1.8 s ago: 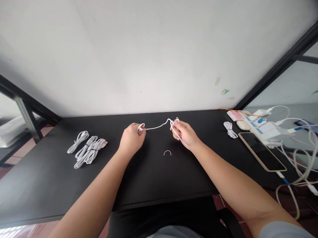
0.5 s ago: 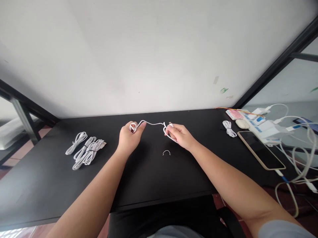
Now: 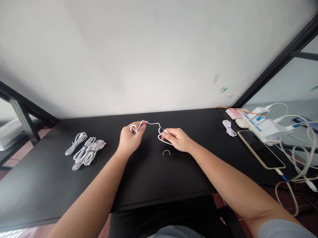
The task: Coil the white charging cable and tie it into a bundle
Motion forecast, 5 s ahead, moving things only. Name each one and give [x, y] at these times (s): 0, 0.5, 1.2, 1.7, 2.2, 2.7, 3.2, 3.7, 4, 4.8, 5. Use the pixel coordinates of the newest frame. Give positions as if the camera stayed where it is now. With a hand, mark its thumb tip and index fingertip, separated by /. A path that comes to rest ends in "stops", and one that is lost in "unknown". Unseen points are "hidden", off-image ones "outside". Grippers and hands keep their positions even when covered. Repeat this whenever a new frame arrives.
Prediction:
white charging cable: [153, 124] [154, 125] [157, 135] [157, 135] [157, 136] [157, 137] stops
left hand: [145, 125]/[147, 125] [149, 127]/[143, 138] [158, 135]/[153, 138] [158, 137]/[156, 138] [158, 139]/[155, 140] [159, 141]/[155, 142] stops
right hand: [162, 133]/[163, 141] [161, 135]/[162, 142] [160, 137]/[164, 144] [158, 141]/[165, 146] [158, 142]/[167, 146] [158, 145]/[165, 148] stops

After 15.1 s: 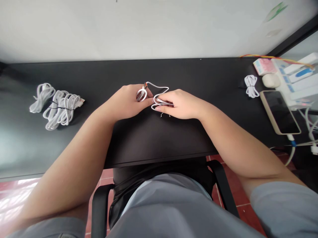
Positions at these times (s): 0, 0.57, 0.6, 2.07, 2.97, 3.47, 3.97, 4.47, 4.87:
white charging cable: [155, 96] [155, 96] [155, 96] [154, 91] [152, 89] [157, 87] [154, 86] [153, 86] [155, 88]
left hand: [156, 101]/[150, 100] [155, 101]/[150, 101] [155, 101]/[150, 101] [153, 92]/[139, 98] [146, 79]/[135, 92] [142, 77]/[133, 96] [133, 65]/[140, 71] [131, 64]/[139, 71] [141, 71]/[147, 73]
right hand: [157, 109]/[167, 109] [157, 110]/[165, 110] [157, 110]/[165, 110] [156, 98]/[168, 105] [169, 73]/[163, 87] [178, 65]/[169, 85] [176, 66]/[170, 76] [171, 71]/[167, 78] [174, 68]/[168, 74]

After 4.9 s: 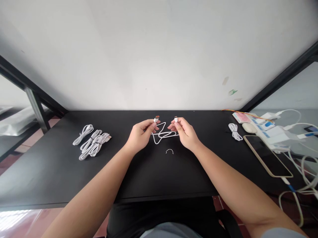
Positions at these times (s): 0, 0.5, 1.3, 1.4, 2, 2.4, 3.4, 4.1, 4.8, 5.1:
white charging cable: [163, 133] [163, 134] [163, 134] [163, 131] [162, 127] stops
left hand: [156, 123]/[159, 123] [156, 123]/[158, 124] [156, 123]/[157, 124] [156, 123]/[156, 123] [155, 123]/[153, 124] [155, 123]/[152, 124] [157, 126]/[155, 127] [158, 128]/[156, 129] [160, 130]/[157, 131] [160, 132]/[158, 133]
right hand: [175, 123]/[172, 124] [174, 124]/[171, 125] [176, 122]/[173, 123] [176, 122]/[173, 124] [175, 123]/[174, 125] [175, 123]/[174, 125] [168, 131]/[166, 129] [168, 132]/[165, 130] [166, 135]/[164, 135] [165, 136]/[163, 137]

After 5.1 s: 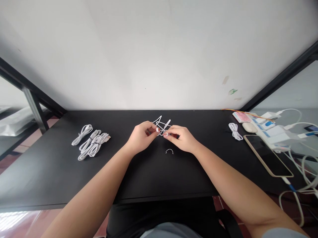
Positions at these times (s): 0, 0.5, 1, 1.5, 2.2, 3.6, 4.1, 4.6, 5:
left hand: [159, 131]/[157, 133] [160, 133]/[158, 134] [161, 134]/[159, 136] [161, 135]/[159, 137] [164, 139]/[161, 139] [166, 140]/[161, 139] [166, 140]/[161, 139] [165, 138]/[159, 141] [165, 139]/[159, 141]
right hand: [165, 136]/[163, 137] [164, 139]/[162, 139] [163, 141]/[161, 140] [163, 142]/[161, 141] [163, 145]/[161, 142] stops

